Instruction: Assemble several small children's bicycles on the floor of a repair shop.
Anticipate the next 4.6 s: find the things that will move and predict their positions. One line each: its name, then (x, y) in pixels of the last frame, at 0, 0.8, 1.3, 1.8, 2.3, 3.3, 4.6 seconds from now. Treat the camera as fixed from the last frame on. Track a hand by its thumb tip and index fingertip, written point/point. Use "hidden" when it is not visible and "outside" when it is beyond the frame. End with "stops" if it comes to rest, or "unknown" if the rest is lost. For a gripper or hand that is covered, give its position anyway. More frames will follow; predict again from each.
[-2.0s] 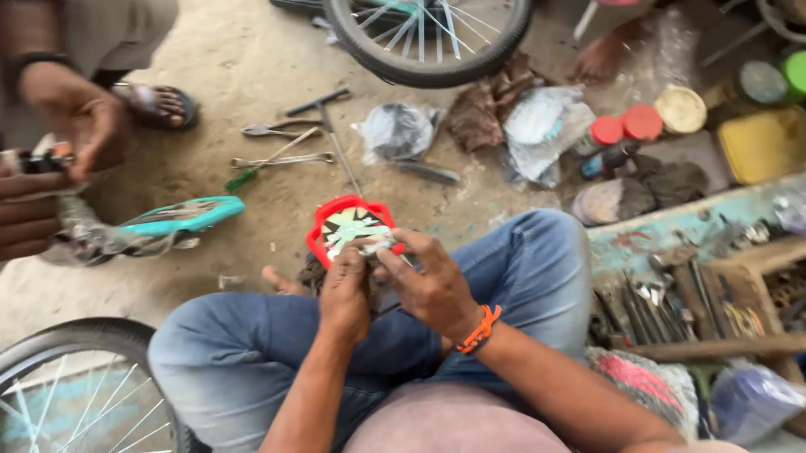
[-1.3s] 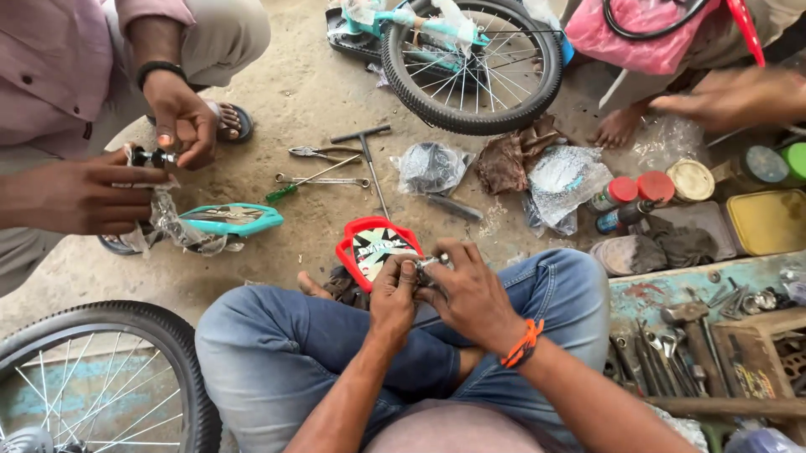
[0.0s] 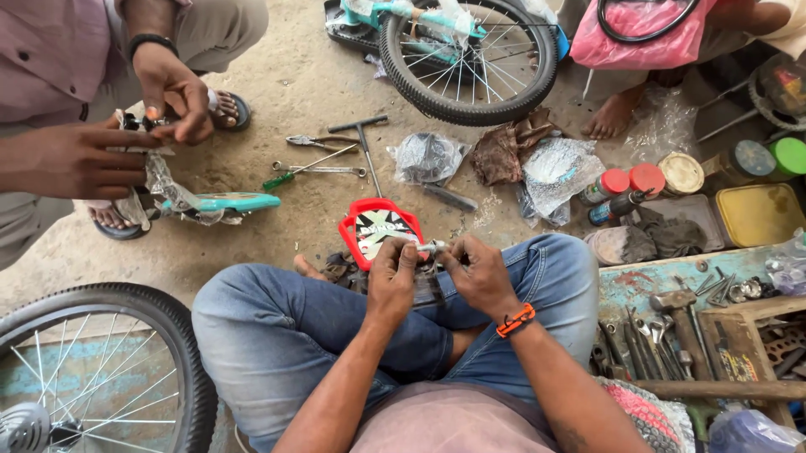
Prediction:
red Dynox backrest with metal bracket: (382, 235) (414, 219) (419, 219) (422, 213) (408, 211) (348, 191) (350, 204)
black seat post tube: (450, 198) (450, 198) (450, 198) (450, 198) (450, 198) (423, 208) (377, 257)
clear plastic sleeve: (450, 198) (450, 198) (450, 198) (450, 198) (450, 198) (418, 203) (363, 256)
left hand: (414, 246)/(418, 251) (407, 247)/(402, 232) (407, 260)/(389, 243) (409, 269)/(391, 237) (405, 245)/(396, 233) (351, 225)/(366, 222) (331, 194)/(350, 199)
right hand: (441, 255)/(456, 258) (413, 248)/(406, 245) (422, 237)/(399, 233) (417, 251)/(390, 242) (430, 226)/(426, 213) (442, 226)/(434, 211) (387, 278)/(403, 288)

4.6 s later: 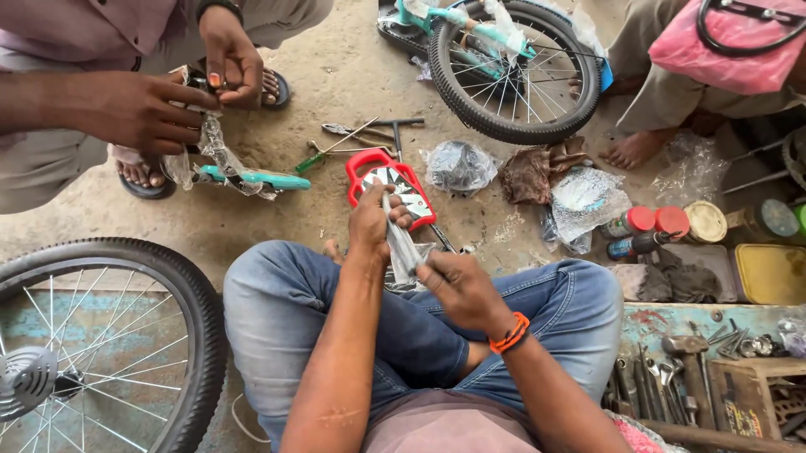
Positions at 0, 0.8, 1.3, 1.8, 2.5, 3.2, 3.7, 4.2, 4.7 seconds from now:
red Dynox backrest with metal bracket: (393, 191) (393, 191) (393, 191) (393, 198) (402, 232) (400, 236) (436, 221) (478, 227) (462, 230)
black seat post tube: (405, 249) (397, 233) (467, 216) (577, 224) (481, 298) (488, 274) (454, 288) (448, 313) (434, 303)
clear plastic sleeve: (402, 244) (390, 230) (456, 212) (301, 135) stops
left hand: (368, 180)/(386, 189) (343, 181)/(359, 188) (433, 200)/(441, 190) (439, 251)/(430, 244) (441, 255)/(447, 243) (462, 287)/(457, 231) (452, 280)/(454, 255) (443, 304)/(457, 285) (429, 290)/(442, 272)
right hand: (420, 270)/(432, 283) (410, 268)/(421, 228) (508, 229)/(487, 219) (629, 220)/(607, 222) (464, 318)/(466, 273) (487, 294)/(489, 273) (463, 328)/(475, 302) (459, 319)/(459, 295) (526, 316)/(525, 296)

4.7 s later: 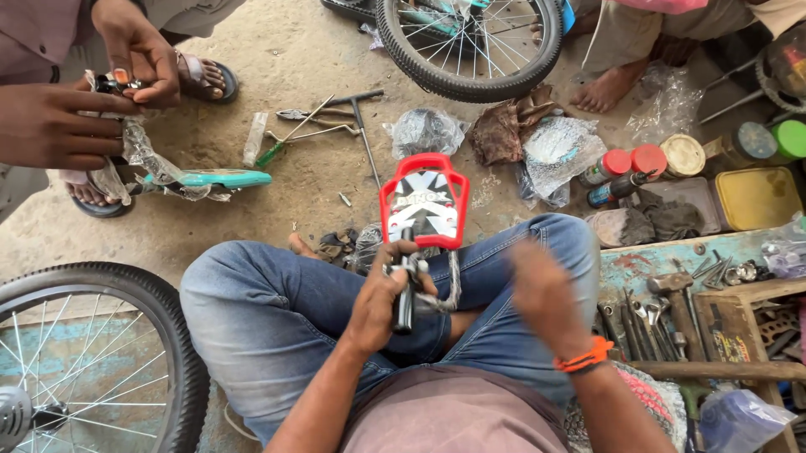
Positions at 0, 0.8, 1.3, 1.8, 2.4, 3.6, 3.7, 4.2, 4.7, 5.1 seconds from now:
red Dynox backrest with metal bracket: (424, 204) (434, 191) (446, 192) (451, 190) (453, 191) (456, 207) (450, 217) (430, 229) (422, 229) (412, 224)
black seat post tube: (404, 283) (420, 324) (418, 320) (420, 321) (415, 321) (412, 290) (394, 263) (332, 194) (321, 192) (319, 187)
left hand: (402, 270)/(415, 249) (454, 369)/(429, 289) (453, 347)/(420, 285) (452, 354)/(418, 284) (444, 351)/(419, 292) (442, 285)/(422, 255) (433, 262)/(417, 240) (368, 183)/(352, 192) (350, 177)/(341, 192) (335, 178)/(333, 178)
right hand: (506, 281)/(502, 261) (440, 330)/(446, 311) (436, 318)/(445, 307) (440, 316)/(448, 309) (436, 314)/(443, 307) (457, 295)/(464, 272) (539, 282)/(549, 262) (589, 337)/(595, 335) (642, 328)/(644, 323) (599, 320)/(616, 326)

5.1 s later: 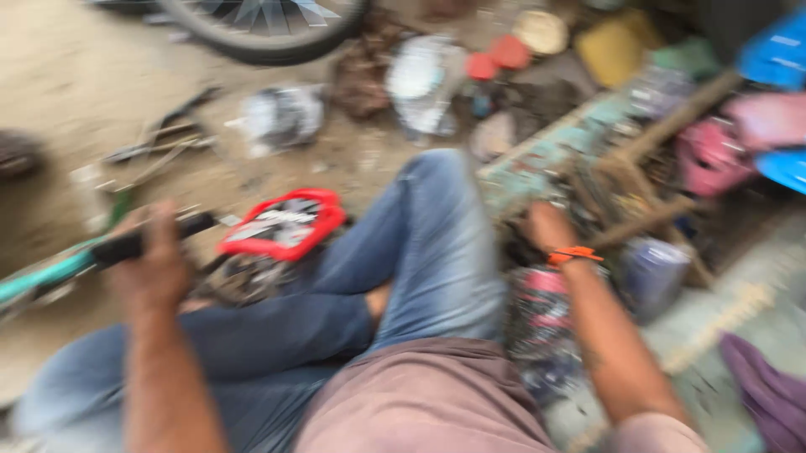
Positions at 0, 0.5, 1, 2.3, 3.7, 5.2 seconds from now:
red Dynox backrest with metal bracket: (283, 225) (264, 236) (349, 213) (216, 240) (268, 238) (221, 242)
black seat post tube: (154, 239) (147, 252) (133, 287) (203, 285) (198, 281) (189, 289)
L-shaped socket wrench: hidden hidden (556, 198) (282, 166) (357, 192) (242, 150)
left hand: (166, 221)/(166, 221) (154, 219)/(170, 227) (104, 260)/(143, 251) (210, 245)/(204, 246) (210, 239)/(222, 243) (184, 248)/(199, 257)
right hand: (512, 222)/(529, 220) (514, 217)/(527, 216) (575, 180)/(574, 186) (260, 267)/(236, 262) (335, 169)/(332, 167) (244, 261)/(219, 258)

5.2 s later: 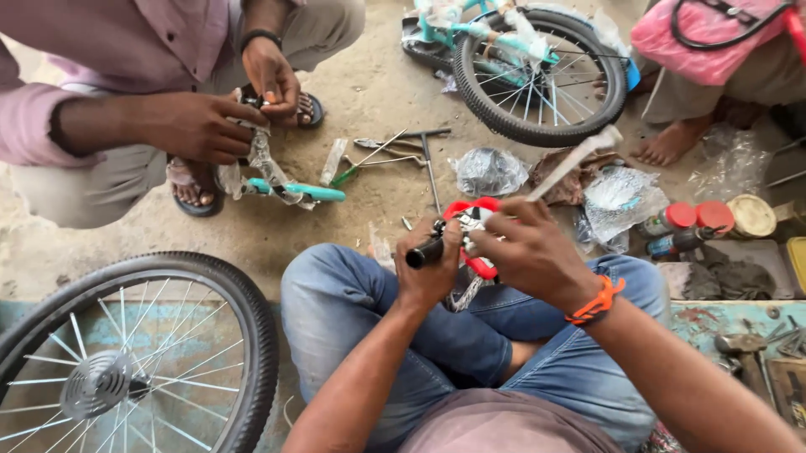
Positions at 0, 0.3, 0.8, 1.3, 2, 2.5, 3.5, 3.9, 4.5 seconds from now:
red Dynox backrest with metal bracket: (474, 230) (478, 235) (479, 238) (486, 236) (483, 230) (487, 227) (484, 212) (473, 223) (481, 223)
L-shaped socket wrench: (552, 180) (487, 246) (492, 245) (489, 249) (530, 183) (485, 244) (534, 189) (533, 191) (525, 169)
right hand: (487, 252)/(477, 240) (476, 251)/(475, 247) (482, 256)/(473, 254) (487, 257)/(480, 257) (493, 249)/(486, 236) (478, 253)/(478, 246) (493, 255)/(491, 243) (489, 250)/(485, 234) (478, 246)/(482, 230)

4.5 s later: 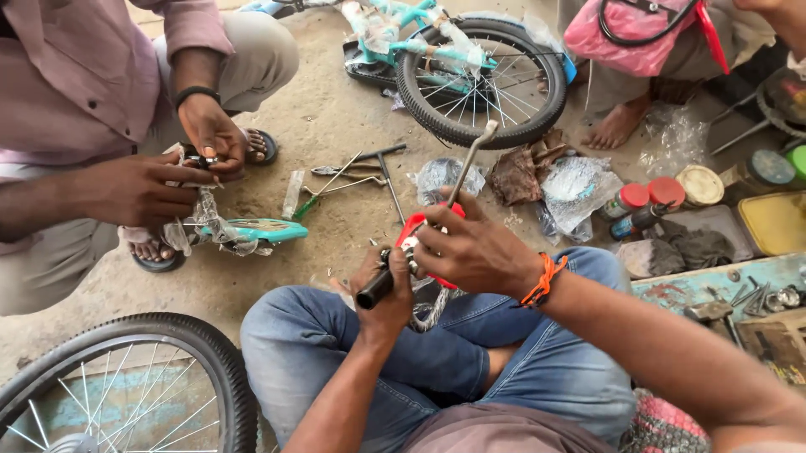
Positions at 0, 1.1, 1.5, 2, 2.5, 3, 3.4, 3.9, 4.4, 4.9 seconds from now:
red Dynox backrest with metal bracket: (428, 242) (435, 280) (443, 260) (437, 269) (440, 272) (441, 272) (448, 268) (440, 266) (451, 273) (452, 262)
black seat post tube: (379, 284) (378, 276) (403, 267) (398, 281) (406, 288) (405, 285) (392, 279) (416, 282) stops
L-shaped socket wrench: (458, 184) (463, 189) (453, 257) (488, 210) (487, 207) (491, 210) (452, 277) (460, 276) (506, 210) (478, 214)
left hand: (400, 250)/(398, 256) (392, 256)/(400, 254) (426, 245)/(415, 257) (423, 253)/(417, 266) (428, 259)/(421, 263) (427, 256)/(422, 266) (413, 249)/(410, 266) (434, 255)/(422, 263) (438, 254)/(430, 264) (437, 258)/(427, 267)
right hand: (427, 265)/(428, 249) (432, 268)/(432, 258) (445, 266)/(449, 264) (441, 276)/(437, 268) (453, 285)/(440, 261) (456, 279)/(448, 261) (443, 285)/(441, 280) (466, 279)/(457, 269) (457, 275)/(448, 269) (457, 278)/(449, 263)

